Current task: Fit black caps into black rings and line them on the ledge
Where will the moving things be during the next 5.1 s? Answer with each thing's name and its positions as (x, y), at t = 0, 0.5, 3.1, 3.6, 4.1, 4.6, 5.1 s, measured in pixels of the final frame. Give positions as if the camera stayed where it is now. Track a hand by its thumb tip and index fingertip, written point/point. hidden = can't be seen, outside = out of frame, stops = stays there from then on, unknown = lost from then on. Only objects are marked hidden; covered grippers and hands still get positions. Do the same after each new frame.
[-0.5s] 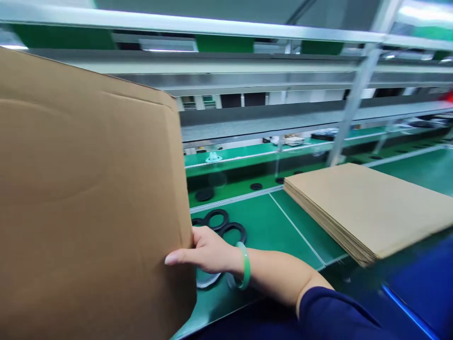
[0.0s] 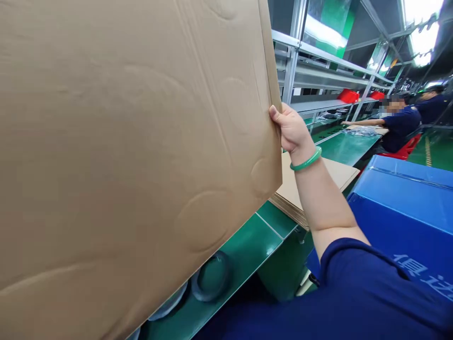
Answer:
brown cardboard sheet: (127, 151) (206, 175) (284, 175) (262, 175) (242, 174) stops
round black cap: hidden hidden (228, 177) (228, 177) (228, 177) (228, 177) (200, 192)
right hand: (266, 102)/(262, 108) (323, 100)/(328, 112) (313, 190)/(320, 186) unknown

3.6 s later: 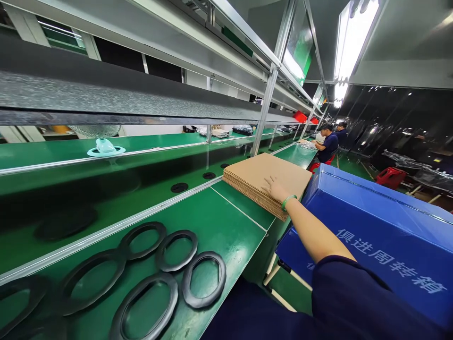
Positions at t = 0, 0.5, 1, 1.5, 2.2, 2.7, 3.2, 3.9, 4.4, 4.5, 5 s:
brown cardboard sheet: (245, 174) (223, 173) stops
black plastic ring: (91, 280) (91, 280) (91, 280) (91, 277) (115, 239) (137, 255) (140, 258) (141, 255) stops
round black cap: (209, 176) (209, 176) (209, 176) (173, 192) (171, 195) (133, 209) (137, 238) (143, 236) (145, 236) stops

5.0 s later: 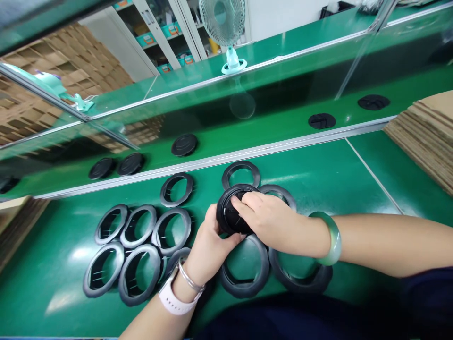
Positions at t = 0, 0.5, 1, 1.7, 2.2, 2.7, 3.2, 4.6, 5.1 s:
black plastic ring: (238, 210) (240, 213) (232, 213) (231, 227) (234, 225) (229, 226) (232, 226) (253, 139) (208, 142)
black plastic ring: (185, 275) (185, 275) (185, 275) (185, 275) (185, 275) (185, 275) (185, 275) (221, 202) (238, 205)
round black cap: (239, 211) (239, 214) (232, 212) (231, 227) (235, 225) (230, 226) (232, 226) (253, 137) (208, 141)
round black cap: (321, 121) (321, 121) (321, 121) (321, 121) (321, 121) (321, 121) (321, 121) (321, 121) (297, 125)
left hand: (244, 231)/(231, 209) (246, 232)/(231, 210) (243, 231)/(223, 206) (237, 225)/(227, 205) (236, 223)/(228, 207) (232, 222)/(229, 211) (233, 221)/(228, 208) (211, 218)/(214, 188) (220, 204)/(230, 206)
right hand: (247, 213)/(233, 199) (245, 217)/(232, 200) (242, 202)/(233, 189) (241, 202)/(244, 196) (240, 203)/(246, 196) (241, 225)/(238, 205) (242, 220)/(239, 202) (264, 132)/(261, 130) (274, 129)/(273, 126)

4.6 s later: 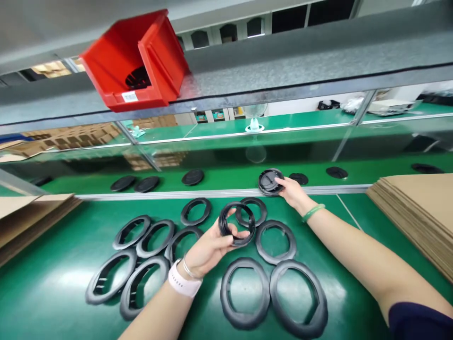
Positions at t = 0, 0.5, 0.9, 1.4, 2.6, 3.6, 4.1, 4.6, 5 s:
black plastic ring: (270, 182) (228, 180) stops
black plastic ring: (236, 225) (248, 231) (250, 228) (248, 227) (248, 226) (248, 227) (247, 229) (248, 230) (244, 225)
round black cap: (270, 181) (228, 179) stops
round black cap: (298, 178) (294, 178) (291, 178) (238, 221) (246, 219) (249, 221) (248, 223) (244, 227) (239, 224)
left hand: (232, 233)/(233, 212) (235, 226)/(242, 231) (248, 246)/(244, 231) (250, 245)/(243, 228) (251, 246)/(242, 229) (252, 248)/(243, 230) (252, 249)/(242, 230) (252, 250)/(243, 229) (251, 246)/(239, 222)
right hand: (274, 178)/(271, 176) (282, 177)/(281, 174) (290, 174)/(290, 176) (249, 227)/(244, 227) (251, 229)/(249, 229) (249, 228)/(249, 229) (248, 232)/(246, 232) (252, 232)/(243, 223) (253, 214)/(251, 209)

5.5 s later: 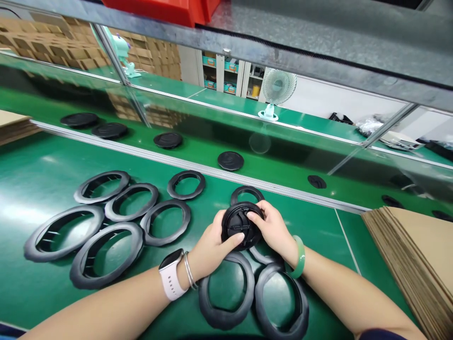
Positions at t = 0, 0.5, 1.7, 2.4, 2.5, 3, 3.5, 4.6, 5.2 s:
black plastic ring: (243, 226) (243, 227) (293, 184) (284, 161) (275, 163) stops
black plastic ring: (247, 199) (247, 199) (230, 213) (237, 218) (236, 216) (236, 210) (233, 208) stops
round black cap: (243, 226) (243, 227) (293, 183) (285, 160) (276, 162) stops
round black cap: (316, 181) (316, 181) (316, 181) (316, 181) (314, 181) (307, 180) (295, 172) (238, 208) (238, 208)
left hand: (242, 233)/(236, 216) (236, 225)/(233, 219) (228, 230)/(235, 218) (228, 226)/(233, 205) (232, 231)/(235, 208) (232, 214)/(234, 212) (233, 227)/(226, 215) (232, 228)/(225, 207) (233, 229)/(225, 209)
right hand: (248, 212)/(253, 215) (240, 231)/(244, 214) (286, 180)/(285, 178) (281, 175)/(275, 167) (296, 176)/(291, 168) (301, 177)/(302, 177) (289, 171)/(289, 171) (230, 211)/(232, 210) (230, 213)/(230, 209)

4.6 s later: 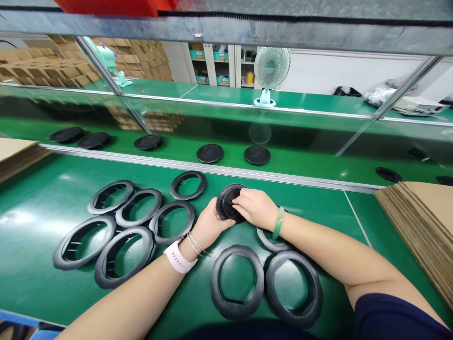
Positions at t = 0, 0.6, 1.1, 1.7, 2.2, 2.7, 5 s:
black plastic ring: (233, 203) (233, 204) (233, 203) (234, 203) (235, 203) (234, 205) (299, 158)
black plastic ring: (275, 232) (275, 232) (275, 232) (275, 232) (275, 232) (275, 232) (229, 200)
round black cap: (233, 203) (234, 204) (233, 204) (232, 204) (232, 205) (232, 207) (298, 157)
left hand: (237, 222)/(228, 202) (238, 223)/(228, 204) (237, 222)/(227, 202) (233, 207)/(227, 197) stops
right hand: (233, 206)/(235, 205) (234, 208)/(233, 204) (234, 203)/(231, 197) (238, 193)/(240, 192) (237, 196)/(239, 193) (235, 205)/(236, 192) (309, 159)/(311, 156)

